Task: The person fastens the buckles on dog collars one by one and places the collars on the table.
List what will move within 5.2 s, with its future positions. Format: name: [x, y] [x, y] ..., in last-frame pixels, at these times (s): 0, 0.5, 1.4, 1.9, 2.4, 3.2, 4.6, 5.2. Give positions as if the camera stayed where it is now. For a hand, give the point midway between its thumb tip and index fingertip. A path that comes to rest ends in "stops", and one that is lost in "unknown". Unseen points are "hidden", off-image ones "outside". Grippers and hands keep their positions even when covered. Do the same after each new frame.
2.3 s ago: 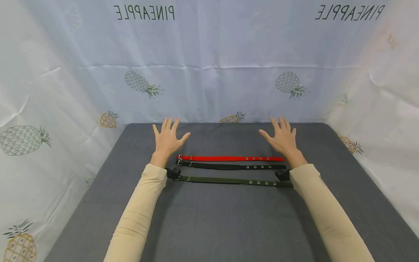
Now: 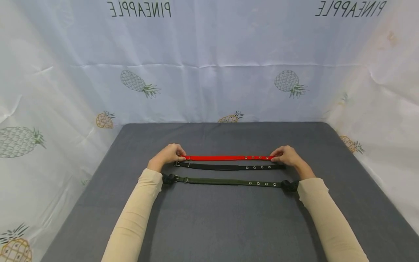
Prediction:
red dog collar: [229, 158] [229, 152] [226, 144] [226, 143] [226, 148] [224, 162] [226, 160] [225, 158]
left hand: [183, 159] [182, 152] [175, 146] [176, 144] [183, 140] [194, 143] [215, 148] [218, 152]
right hand: [272, 159] [273, 156] [274, 144] [273, 140] [268, 134] [250, 144] [229, 149] [226, 153]

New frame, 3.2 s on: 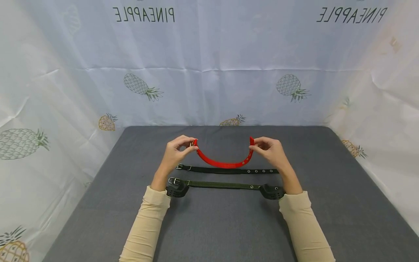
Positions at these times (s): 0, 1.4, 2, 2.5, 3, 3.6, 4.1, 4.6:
left hand: [196, 146] [217, 152] [219, 156] [220, 156] [223, 161] [222, 155] stops
right hand: [252, 148] [230, 153] [227, 156] [227, 157] [225, 160] [223, 156] stops

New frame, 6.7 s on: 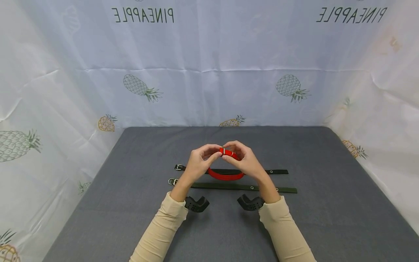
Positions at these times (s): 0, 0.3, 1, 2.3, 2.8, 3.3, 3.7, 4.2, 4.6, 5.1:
left hand: [221, 153] [222, 154] [221, 155] [213, 146] [209, 143] [219, 151] [221, 153] stops

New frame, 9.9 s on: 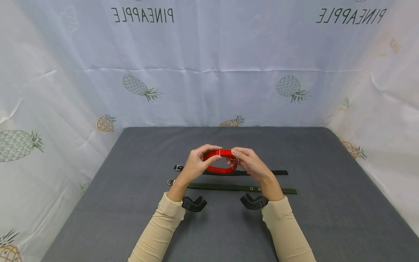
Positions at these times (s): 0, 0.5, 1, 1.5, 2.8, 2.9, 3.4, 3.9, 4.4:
red dog collar: [221, 161] [222, 161] [220, 160] [218, 158] [229, 154] [232, 152] [245, 148] [254, 142] [257, 143]
left hand: [221, 155] [223, 158] [218, 153] [216, 151] [208, 155] [207, 156] [201, 160] [198, 163] [196, 162]
right hand: [230, 156] [229, 159] [230, 155] [232, 157] [242, 155] [243, 155] [254, 151] [263, 147] [263, 150]

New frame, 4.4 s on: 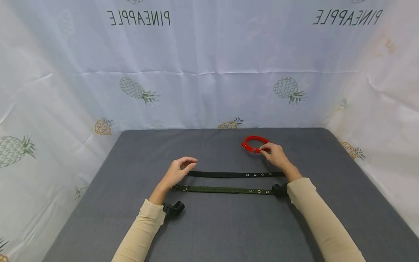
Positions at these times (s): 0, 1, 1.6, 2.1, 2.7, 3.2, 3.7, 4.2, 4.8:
black dog collar: [229, 175] [229, 175] [229, 175] [229, 175] [229, 175] [228, 160] [227, 151] [228, 156] [226, 168]
left hand: [195, 165] [192, 162] [185, 167] [183, 172] [182, 173] [178, 165] [177, 155] [183, 149] [197, 148]
right hand: [262, 152] [263, 156] [270, 168] [274, 175] [275, 176] [277, 166] [277, 156] [271, 144] [250, 150]

